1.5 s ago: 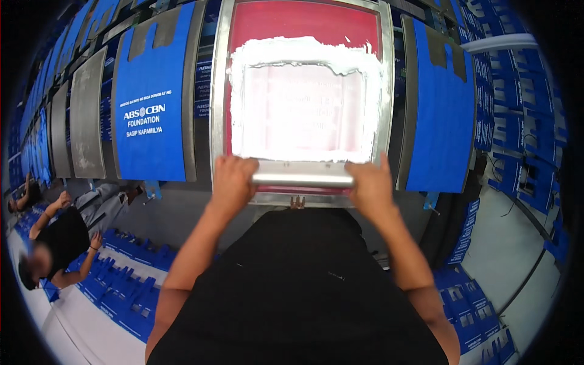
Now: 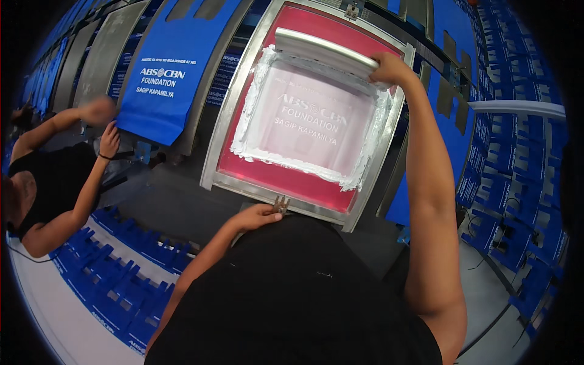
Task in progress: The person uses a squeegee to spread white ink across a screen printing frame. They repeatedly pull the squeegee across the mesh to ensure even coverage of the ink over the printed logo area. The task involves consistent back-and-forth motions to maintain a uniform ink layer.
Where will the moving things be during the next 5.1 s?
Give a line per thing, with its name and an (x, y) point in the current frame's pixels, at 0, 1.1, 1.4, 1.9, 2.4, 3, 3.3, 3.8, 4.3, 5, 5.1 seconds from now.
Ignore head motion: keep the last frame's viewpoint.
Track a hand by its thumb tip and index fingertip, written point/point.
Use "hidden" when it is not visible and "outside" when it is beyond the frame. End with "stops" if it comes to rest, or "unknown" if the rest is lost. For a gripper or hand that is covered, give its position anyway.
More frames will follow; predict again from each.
metal-handled squeegee: (326, 53) (314, 140) (312, 131) (388, 170) (396, 160) (397, 163) (391, 183) (415, 140) (388, 210) (413, 131) (395, 183)
aluminum screen printing frame with red mesh: (308, 111) (314, 115) (309, 112) (390, 144) (397, 153) (393, 151) (400, 151) (408, 147) stops
left hand: (280, 212)/(276, 220) (256, 168)/(244, 169) (210, 120)/(209, 111) (308, 145)/(301, 132) (324, 141)/(314, 130) (328, 142)/(320, 129) (355, 171)/(346, 144) (378, 127)/(385, 116) (351, 203)/(359, 192) (380, 126)/(377, 113) (355, 168)/(361, 156)
right hand: (374, 79)/(368, 63) (362, 165)/(366, 155) (359, 149)/(361, 140) (426, 193)/(429, 183) (432, 184)/(433, 175) (431, 187)/(433, 178) (428, 205)/(431, 197) (442, 166)/(441, 154) (418, 225)/(417, 213) (440, 161)/(436, 148) (428, 199)/(425, 185)

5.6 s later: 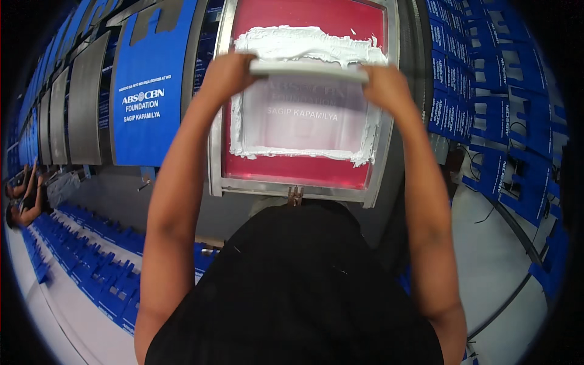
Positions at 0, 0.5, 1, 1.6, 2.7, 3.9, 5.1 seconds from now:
metal-handled squeegee: (308, 71) (311, 50) (312, 71) (312, 84) (302, 62) (340, 132) (488, 73)
aluminum screen printing frame with red mesh: (306, 89) (306, 89) (306, 89) (306, 89) (298, 91) (330, 100) (491, 48)
left hand: (260, 86)/(255, 72) (266, 61)/(259, 50) (263, 80)/(260, 66) (261, 90)/(261, 78) (301, 207)/(299, 219) (236, 146)/(228, 134) (458, 27)/(444, 17)
right hand: (369, 95)/(358, 81) (371, 73)/(360, 60) (370, 91)/(360, 76) (369, 104)/(360, 89) (347, 75)/(329, 57) (397, 150)/(398, 138) (512, 104)/(513, 98)

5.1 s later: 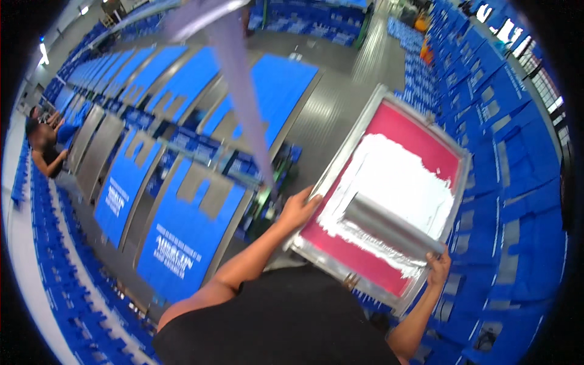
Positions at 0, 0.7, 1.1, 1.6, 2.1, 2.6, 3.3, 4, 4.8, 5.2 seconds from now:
metal-handled squeegee: (392, 226) (353, 117) (324, 85) (318, 78) (304, 81) (299, 84) (308, 93) (312, 88) (285, 67) (321, 74)
aluminum screen printing frame with red mesh: (388, 195) (335, 101) (302, 83) (292, 88) (282, 96) (280, 102) (278, 100) (279, 105) stops
left hand: (318, 196)/(311, 186) (294, 146)/(288, 146) (289, 124)/(281, 130) (311, 115)/(301, 124) (312, 118)/(306, 129) (309, 119)/(303, 137) (329, 63)/(318, 72) (395, 21)/(368, 17) (286, 82)/(276, 78) (329, 91)/(319, 86)
right hand: (427, 253)/(434, 242) (389, 107)/(385, 102) (345, 70)/(341, 67) (330, 60)/(323, 59) (310, 61)/(304, 62) (305, 61)/(298, 62) (311, 66)/(300, 65) (317, 61)/(308, 62) (292, 55)/(286, 56) (320, 60)/(315, 61)

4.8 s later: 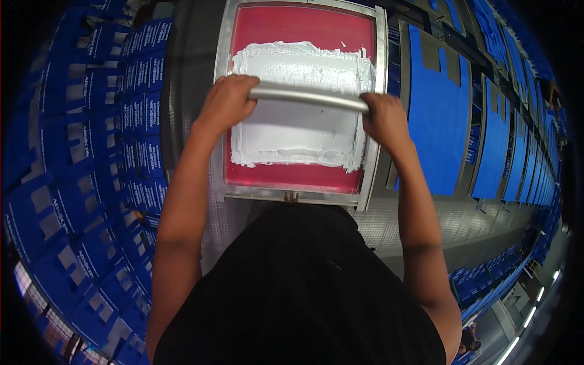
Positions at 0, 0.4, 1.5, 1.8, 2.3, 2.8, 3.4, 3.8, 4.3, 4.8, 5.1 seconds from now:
metal-handled squeegee: (309, 97) (298, 159) (300, 144) (301, 112) (298, 143) (299, 166) (301, 158) (303, 46) (297, 38) (298, 146) (295, 161)
left hand: (251, 101)/(258, 84) (250, 166)/(252, 151) (253, 142)/(255, 131) (258, 117)/(259, 107) (253, 145)/(258, 130) (252, 162)/(257, 150) (254, 155)/(259, 144) (261, 50)/(251, 32) (298, 209)/(296, 216) (300, 204)/(299, 217) (297, 200)/(293, 215)
right hand: (371, 113)/(364, 102) (357, 165)/(351, 155) (355, 148)/(348, 134) (354, 124)/(346, 110) (352, 148)/(342, 134) (350, 164)/(341, 152) (352, 162)/(344, 149) (365, 57)/(351, 42) (344, 48)/(329, 34) (331, 150)/(320, 138) (332, 171)/(329, 154)

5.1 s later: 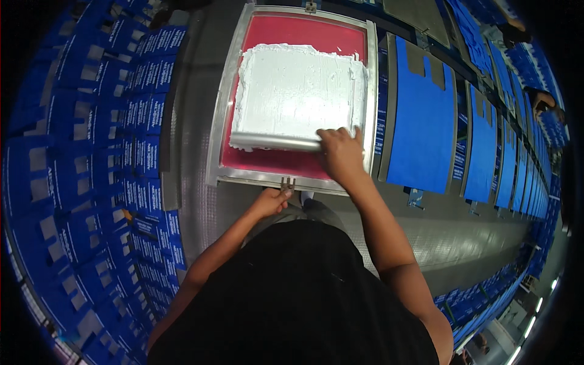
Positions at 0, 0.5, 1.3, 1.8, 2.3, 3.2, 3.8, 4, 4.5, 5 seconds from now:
metal-handled squeegee: (290, 142) (294, 117) (427, 151) (427, 143) (422, 144) (423, 145) (422, 143) (423, 144) (434, 175) (427, 113)
aluminum screen printing frame with red mesh: (297, 95) (294, 98) (417, 130) (417, 134) (418, 127) (415, 129) (421, 129) (421, 129) (425, 125) (425, 125)
left hand: (290, 190)/(286, 207) (204, 122)/(199, 118) (373, 144)/(361, 137) (372, 141)/(360, 136) (365, 135)/(353, 130) (369, 136)/(356, 133) (363, 133)/(351, 131) (361, 133)/(349, 130) (417, 174)/(420, 157) (405, 115)/(410, 103)
right hand: (325, 153)/(323, 137) (342, 125)/(345, 123) (460, 165)/(459, 157) (460, 161)/(458, 153) (454, 158)/(452, 151) (455, 161)/(454, 154) (454, 158)/(453, 150) (454, 158)/(453, 150) (451, 183)/(450, 172) (448, 126)/(445, 120)

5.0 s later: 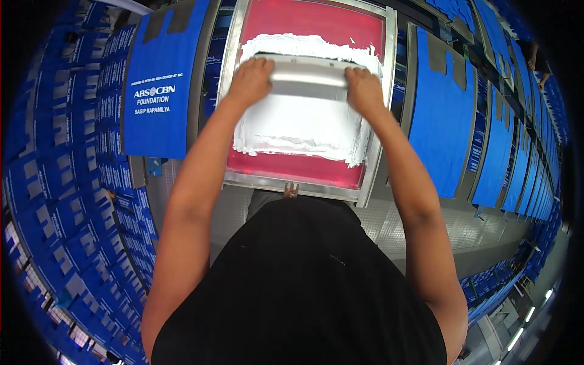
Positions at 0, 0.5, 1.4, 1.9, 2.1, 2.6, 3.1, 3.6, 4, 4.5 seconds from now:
metal-handled squeegee: (309, 73) (303, 161) (301, 165) (299, 158) (308, 101) (304, 133) (301, 162) (313, 41) (308, 37) (304, 111)
left hand: (270, 82)/(273, 66) (265, 163)/(264, 152) (261, 158)/(265, 151) (257, 145)/(260, 139) (266, 102)/(269, 96) (263, 130)/(267, 124) (258, 151)/(265, 143) (275, 46)/(269, 27) (293, 199)/(287, 206) (299, 197)/(296, 208)
right hand: (358, 88)/(353, 80) (346, 170)/(344, 164) (343, 170)/(336, 157) (347, 159)/(338, 146) (352, 116)/(344, 103) (348, 144)/(341, 132) (345, 166)/(339, 155) (367, 55)/(353, 40) (356, 51)/(341, 38) (336, 124)/(324, 109)

